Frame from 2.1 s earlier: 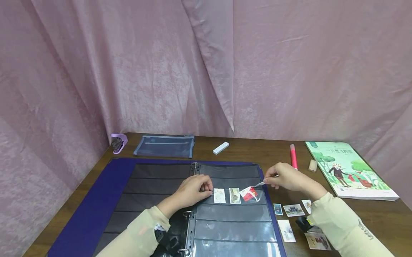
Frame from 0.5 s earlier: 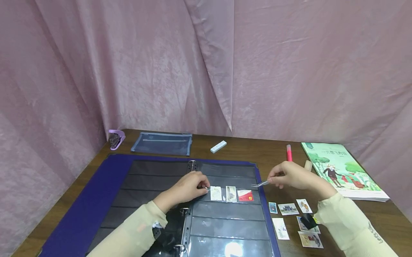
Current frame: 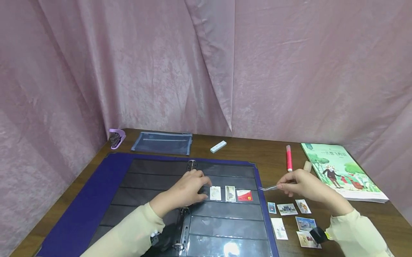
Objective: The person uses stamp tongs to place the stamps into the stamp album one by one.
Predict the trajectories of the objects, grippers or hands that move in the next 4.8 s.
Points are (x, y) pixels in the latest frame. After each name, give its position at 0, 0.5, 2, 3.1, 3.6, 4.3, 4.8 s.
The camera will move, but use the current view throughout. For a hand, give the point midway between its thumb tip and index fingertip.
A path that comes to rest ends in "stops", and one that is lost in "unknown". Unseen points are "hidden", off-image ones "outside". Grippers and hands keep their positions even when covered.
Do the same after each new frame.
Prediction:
metal stamp tongs: (272, 188) (283, 200) (284, 205) (285, 205) (286, 202) (266, 195) (245, 190)
small blue stamp: (272, 208) (272, 208) (272, 208) (272, 208) (271, 205) (252, 198) (230, 193)
left hand: (208, 192) (208, 207) (206, 209) (206, 209) (206, 209) (205, 204) (203, 201)
right hand: (275, 187) (287, 199) (286, 205) (286, 205) (288, 202) (267, 194) (246, 190)

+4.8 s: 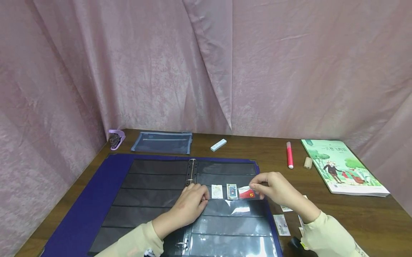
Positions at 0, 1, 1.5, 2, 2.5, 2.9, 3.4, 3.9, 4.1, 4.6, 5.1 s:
metal stamp tongs: (247, 188) (225, 195) (226, 198) (225, 198) (225, 196) (224, 197) (230, 192) (247, 188) (256, 189) (279, 196) (299, 200)
small blue stamp: (232, 191) (213, 198) (213, 202) stops
right hand: (248, 187) (227, 195) (227, 197) (226, 197) (227, 195) (226, 196) (232, 192) (248, 189) (258, 190) (283, 196) (303, 201)

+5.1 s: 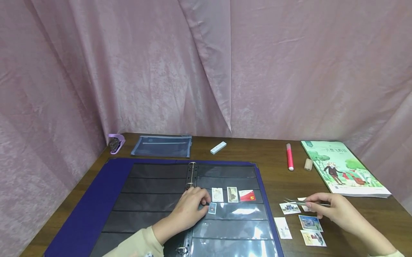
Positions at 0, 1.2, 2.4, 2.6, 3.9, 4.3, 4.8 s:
metal stamp tongs: (299, 202) (308, 206) (308, 199) (306, 197) (258, 189) (250, 190) (246, 193)
wide stamp with building picture: (290, 208) (290, 208) (286, 200) (283, 198) (237, 194) (231, 197) (228, 200)
right hand: (303, 203) (309, 205) (312, 199) (310, 196) (260, 188) (252, 189) (247, 191)

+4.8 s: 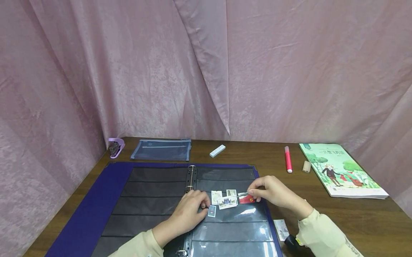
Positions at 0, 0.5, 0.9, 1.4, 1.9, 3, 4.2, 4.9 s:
metal stamp tongs: (245, 195) (244, 198) (245, 201) (245, 200) (244, 199) (248, 197) (293, 197) (314, 197)
wide stamp with building picture: (227, 202) (227, 207) (227, 209) stops
right hand: (246, 193) (245, 196) (246, 199) (246, 199) (246, 198) (250, 198) (298, 197) (319, 196)

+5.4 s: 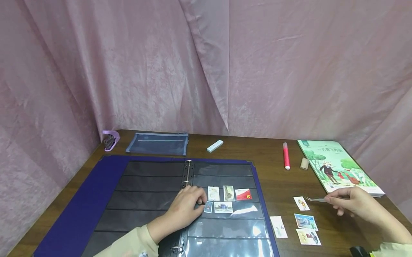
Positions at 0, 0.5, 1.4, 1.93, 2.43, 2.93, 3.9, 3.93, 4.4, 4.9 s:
metal stamp tongs: (320, 200) (318, 201) (316, 200) (317, 195) (311, 189) (288, 188) (261, 188) (261, 188) (260, 195) (260, 200)
white stamp with orange figure: (301, 203) (301, 203) (298, 203) (298, 198) (291, 192) (270, 192) (244, 192) (244, 192) (243, 198) (242, 203)
right hand: (324, 199) (321, 200) (320, 199) (323, 195) (316, 189) (293, 187) (264, 188) (263, 188) (262, 194) (262, 198)

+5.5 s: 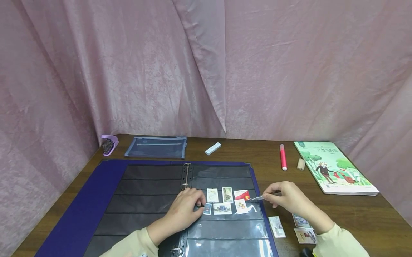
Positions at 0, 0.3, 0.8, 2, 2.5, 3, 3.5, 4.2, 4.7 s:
metal stamp tongs: (258, 198) (254, 198) (254, 201) (263, 203) (280, 211) (287, 213) (291, 211) (294, 216) (293, 219)
right hand: (261, 197) (255, 197) (255, 198) (267, 200) (283, 209) (291, 211) (294, 210) (297, 214) (295, 217)

